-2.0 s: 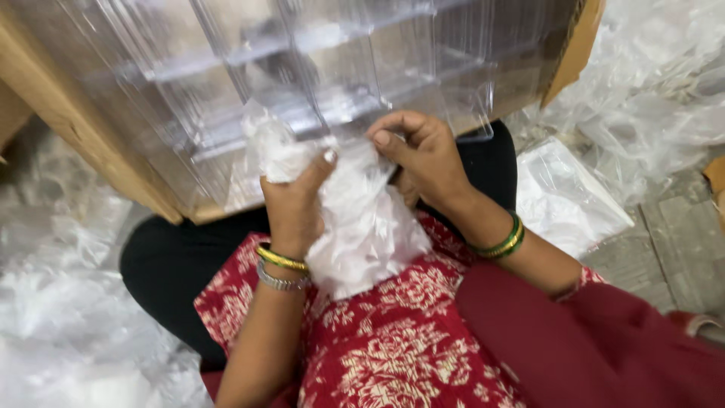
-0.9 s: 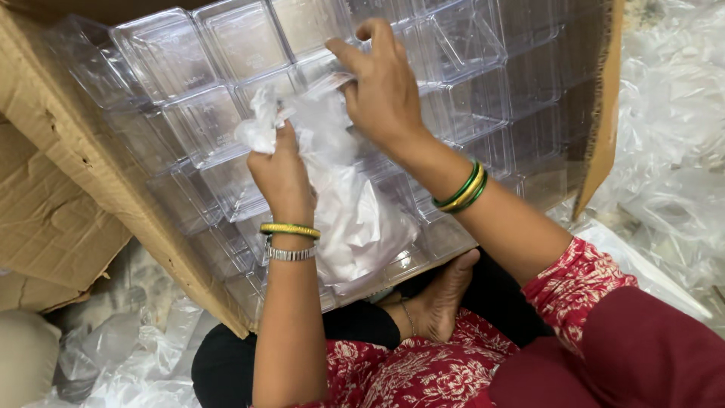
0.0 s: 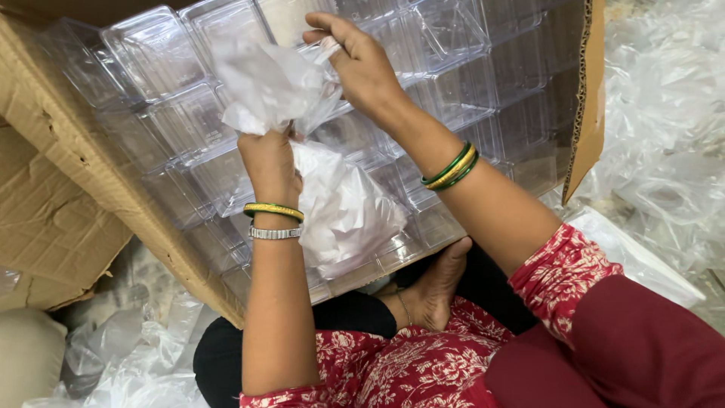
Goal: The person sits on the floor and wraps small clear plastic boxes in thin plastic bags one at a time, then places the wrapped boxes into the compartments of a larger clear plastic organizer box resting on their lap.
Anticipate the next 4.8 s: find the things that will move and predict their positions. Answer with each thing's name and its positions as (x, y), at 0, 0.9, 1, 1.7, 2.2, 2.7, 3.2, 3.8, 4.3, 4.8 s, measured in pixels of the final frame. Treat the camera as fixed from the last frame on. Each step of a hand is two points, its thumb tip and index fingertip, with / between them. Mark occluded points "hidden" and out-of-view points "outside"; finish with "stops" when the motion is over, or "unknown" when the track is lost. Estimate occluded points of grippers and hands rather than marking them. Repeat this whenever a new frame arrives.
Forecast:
bunch of thin white plastic bags: (334, 198) (325, 213) (327, 218) (340, 323) (366, 301) (385, 310) (308, 325) (292, 315) (362, 332) (370, 354)
thin clear plastic bag: (278, 85) (277, 191) (285, 196) (312, 329) (357, 365) (381, 376) (308, 368) (315, 345) (358, 385) outside
small clear plastic box: hidden hidden hidden hidden hidden hidden (280, 127) (266, 141) (362, 277) (383, 315)
left hand: (288, 115)/(284, 105) (307, 148)/(310, 136) (309, 148)/(311, 134) (348, 252)/(350, 230) (433, 303)/(440, 275) (433, 308)/(435, 274) (310, 309)/(316, 275) (313, 308)/(320, 271) (382, 302)/(376, 255) (388, 346)/(386, 291)
right hand: (326, 44)/(309, 14) (350, 104)/(317, 74) (341, 107)/(311, 87) (399, 266)/(407, 262) (678, 258)/(679, 252) (696, 242)/(690, 232) (295, 122)/(301, 99) (276, 165)/(273, 122) (415, 349)/(382, 308) (426, 360)/(412, 292)

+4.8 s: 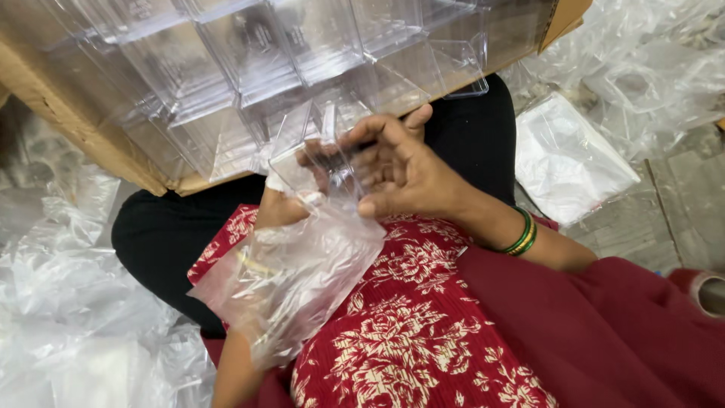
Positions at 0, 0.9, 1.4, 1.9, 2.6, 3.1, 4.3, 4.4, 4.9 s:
bunch of thin white plastic bags: (306, 210) (285, 216) (247, 163) (280, 204) (322, 166) (360, 191) (338, 190) (331, 181) (303, 170)
thin clear plastic bag: (289, 278) (278, 298) (303, 223) (338, 182) (354, 59) (454, 200) hidden hidden hidden
small clear plastic box: (319, 164) (308, 185) (316, 32) hidden hidden hidden hidden hidden hidden
left hand: (325, 199)/(326, 148) (320, 223)/(319, 162) (261, 133)/(246, 124) (294, 159)/(283, 137) (288, 75)/(286, 67) (380, 132)/(374, 130) (327, 132)/(306, 109) (329, 135)/(313, 114) (294, 103)/(293, 101)
right hand: (362, 204)/(351, 136) (338, 237)/(299, 147) (296, 87)/outside (402, 70)/(395, 78) (387, 47)/(379, 7) (471, 175)/(463, 164) (370, 126)/(368, 114) (371, 119)/(372, 109) (367, 72)/(367, 91)

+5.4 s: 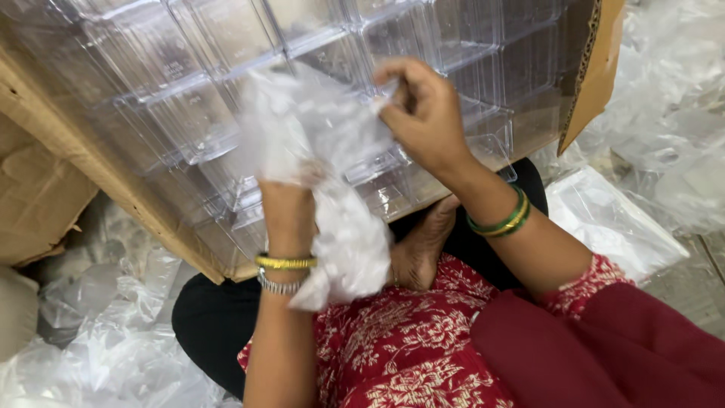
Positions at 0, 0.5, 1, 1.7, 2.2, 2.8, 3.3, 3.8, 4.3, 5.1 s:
bunch of thin white plastic bags: (334, 221) (334, 189) (364, 270) (392, 263) (394, 255) (382, 277) (376, 284) (380, 290) (351, 224) (379, 280)
thin clear plastic bag: (317, 119) (261, 70) (341, 171) (634, 167) hidden hidden hidden hidden hidden hidden
thin clear plastic bag: hidden hidden hidden hidden hidden hidden (386, 234) (391, 222) (347, 151) (416, 216)
left hand: (303, 156)/(287, 125) (291, 94)/(278, 77) (332, 185)/(329, 165) (395, 217)/(382, 189) (391, 201)/(376, 194) (374, 231)/(351, 205) (359, 233)/(341, 220) (358, 206)/(365, 203) (313, 168)/(304, 148) (364, 200)/(362, 185)
right hand: (383, 107)/(379, 79) (368, 74)/(346, 50) (423, 152)/(403, 140) outside (471, 234)/(478, 203) (393, 219)/(396, 201) (401, 197)/(398, 190) (424, 156)/(412, 168) (382, 120)/(362, 94) (448, 189)/(420, 187)

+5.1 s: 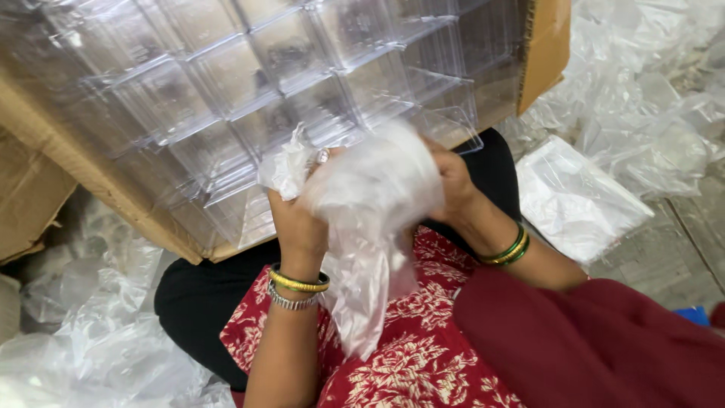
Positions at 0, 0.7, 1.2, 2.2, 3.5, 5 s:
bunch of thin white plastic bags: (346, 244) (383, 235) (382, 240) (389, 200) (338, 79) (388, 231)
thin clear plastic bag: hidden hidden hidden (401, 185) outside (494, 190)
left hand: (325, 166)/(324, 153) (398, 197)/(389, 176) (363, 183)/(351, 168) (359, 136)/(354, 135) outside (382, 157)/(370, 150)
right hand: (408, 153)/(382, 154) (640, 108)/(644, 95) (395, 173)/(397, 158) (387, 149)/(386, 146) outside (540, 148)/(536, 145)

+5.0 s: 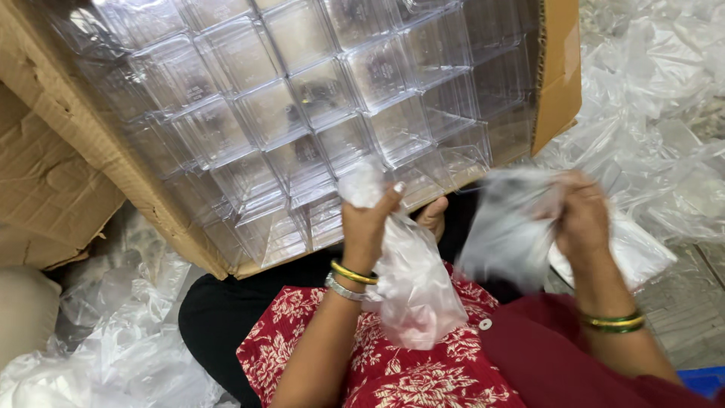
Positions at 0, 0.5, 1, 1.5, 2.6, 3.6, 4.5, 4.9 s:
bunch of thin white plastic bags: (402, 261) (392, 234) (382, 246) (372, 229) (370, 186) (380, 312) (379, 302) (376, 298)
thin clear plastic bag: hidden hidden hidden (392, 209) (330, 75) (270, 296) (270, 293) (279, 318)
left hand: (399, 189)/(388, 182) (371, 181)/(359, 166) (376, 204)/(364, 181) (367, 176)/(375, 180) (333, 87)/(330, 80) (360, 239)/(360, 225) (360, 244)/(359, 230) (346, 215)/(344, 203)
right hand: (555, 188)/(551, 185) (700, 117)/(699, 107) (401, 197)/(405, 183) (407, 158)/(404, 166) (388, 48)/(386, 48) (377, 244)/(376, 169) (377, 257)/(370, 182) (361, 248)/(352, 171)

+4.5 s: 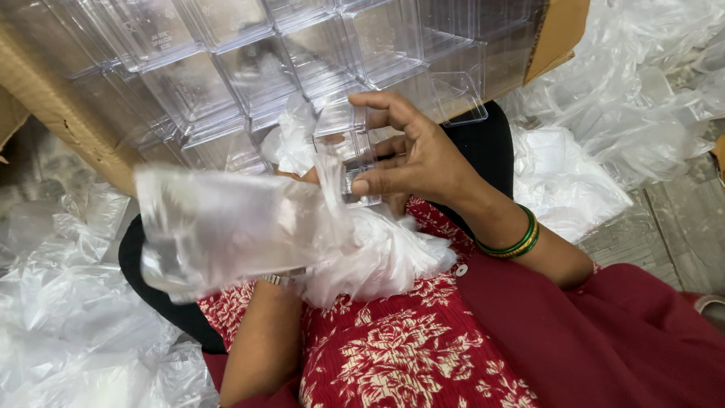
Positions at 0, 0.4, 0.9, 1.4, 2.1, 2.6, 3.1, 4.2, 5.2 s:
bunch of thin white plastic bags: (357, 238) (354, 234) (303, 194) (296, 141) (335, 173) (385, 196) (375, 209) (389, 183) (393, 169)
thin clear plastic bag: (232, 227) (245, 254) (269, 223) (326, 93) (386, 161) (555, 148) hidden hidden hidden
small clear plastic box: (348, 150) (338, 135) (311, 71) hidden hidden hidden hidden hidden hidden
left hand: (338, 174)/(337, 158) (322, 140)/(319, 126) (314, 136)/(311, 124) (263, 57)/(254, 70) (337, 92)/(338, 90) (411, 148)/(405, 126) (388, 185)/(386, 171) (405, 174)/(400, 157) (410, 166)/(410, 145)
right hand: (360, 188)/(353, 99) (341, 177)/(331, 84) (306, 81)/(309, 47) (349, 38)/(338, 9) (412, 106)/(394, 90) (613, 104)/(600, 107) (544, 49)/(602, 30) (547, 33)/(586, 0) outside

